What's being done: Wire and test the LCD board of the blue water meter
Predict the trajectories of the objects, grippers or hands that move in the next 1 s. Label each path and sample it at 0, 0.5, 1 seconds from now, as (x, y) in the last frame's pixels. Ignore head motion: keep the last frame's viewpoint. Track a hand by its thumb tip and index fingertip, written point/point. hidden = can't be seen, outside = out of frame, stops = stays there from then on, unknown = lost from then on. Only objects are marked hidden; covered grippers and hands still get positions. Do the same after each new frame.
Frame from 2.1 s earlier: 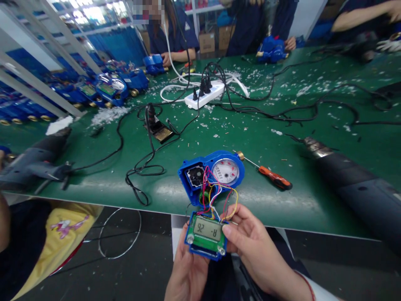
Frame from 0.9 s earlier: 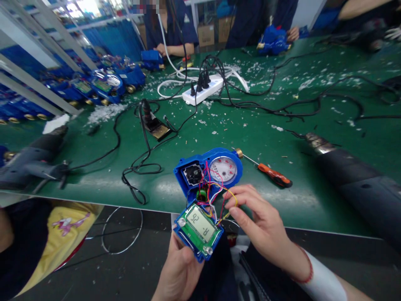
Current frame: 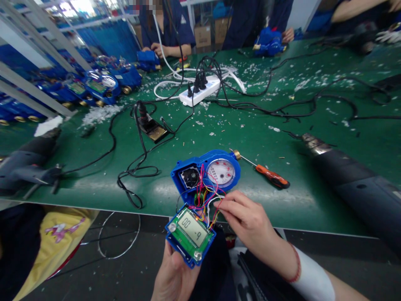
right hand: (224, 207)/(215, 208) (241, 218)/(229, 223) (237, 207)/(230, 201)

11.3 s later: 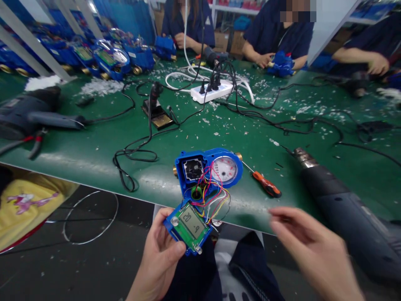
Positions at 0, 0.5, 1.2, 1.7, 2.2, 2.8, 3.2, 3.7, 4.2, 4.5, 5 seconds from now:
left hand: (185, 241)/(178, 216) (188, 241)/(178, 221) (187, 235)/(177, 217) (186, 237)/(179, 218) (189, 235)/(184, 219) (185, 233)/(182, 217) (186, 234)/(180, 218) (190, 235)/(184, 221) (183, 232)/(181, 216) (185, 234)/(182, 218) (180, 232)/(179, 218)
right hand: (258, 223)/(257, 217) (231, 200)/(234, 210) (245, 194)/(243, 202) (241, 200)/(241, 212) (213, 221)/(214, 225) (223, 212)/(224, 217) (232, 200)/(233, 206) (215, 210)/(219, 215) (228, 206)/(225, 207) (219, 207)/(221, 213) (234, 202)/(232, 201)

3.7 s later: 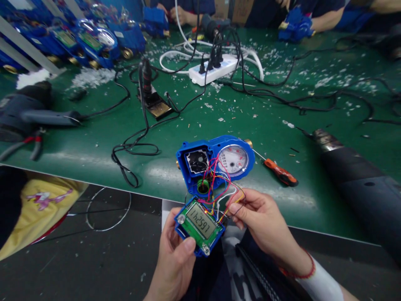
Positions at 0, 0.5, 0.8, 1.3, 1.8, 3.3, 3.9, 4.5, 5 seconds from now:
left hand: (198, 234)/(190, 217) (190, 230)/(188, 212) (192, 232)/(189, 214) (187, 231)/(185, 214) (186, 230)/(185, 211) (190, 234)/(185, 214) (191, 234)/(184, 217) (194, 237)/(187, 221) (193, 234)/(189, 217)
right hand: (224, 205)/(228, 209) (238, 200)/(234, 200) (228, 201)/(231, 206) (244, 194)/(242, 193) (230, 198)/(233, 205) (237, 197)/(235, 206) (229, 212)/(233, 215) (244, 197)/(243, 206) (228, 220)/(227, 218)

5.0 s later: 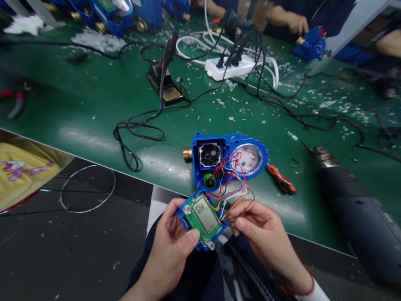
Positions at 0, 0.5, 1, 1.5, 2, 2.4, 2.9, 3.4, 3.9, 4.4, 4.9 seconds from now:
green LCD board in blue holder: (202, 219) (204, 221) (200, 218) (199, 217) (201, 219) (198, 219) (203, 219) (196, 218) (196, 217) (194, 217) (198, 217)
bundle of colored wires: (233, 189) (233, 190) (231, 188) (228, 188) (230, 188) (229, 188) (230, 188) (226, 187) (227, 187) (225, 187) (228, 187)
left hand: (200, 228)/(193, 209) (199, 227)/(191, 210) (196, 224)/(189, 206) (196, 224)/(189, 206) (197, 227)/(190, 208) (193, 223)/(187, 202) (199, 227)/(191, 209) (193, 222)/(188, 204) (194, 221)/(188, 205) (191, 220)/(185, 203) (198, 221)/(190, 204)
right hand: (233, 218)/(231, 216) (240, 207)/(242, 216) (239, 215)/(239, 214) (261, 193)/(255, 199) (238, 209)/(237, 216) (254, 198)/(255, 213) (247, 199)/(247, 206) (264, 191)/(262, 195) (244, 200)/(245, 204) (273, 193)/(273, 198) (233, 209)/(234, 214)

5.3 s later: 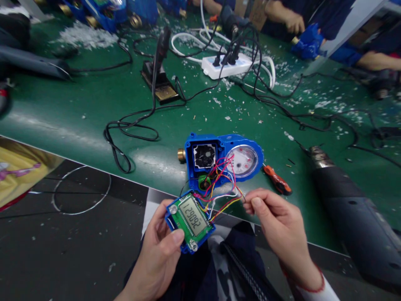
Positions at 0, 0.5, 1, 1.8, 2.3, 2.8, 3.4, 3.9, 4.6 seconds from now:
right hand: (250, 198)/(245, 203) (247, 187)/(243, 198) (229, 204)/(229, 202) (228, 201)/(230, 208) (216, 213)/(216, 217) (238, 197)/(236, 194) (215, 202)/(218, 204) (232, 194)/(227, 193) (221, 197)/(223, 201)

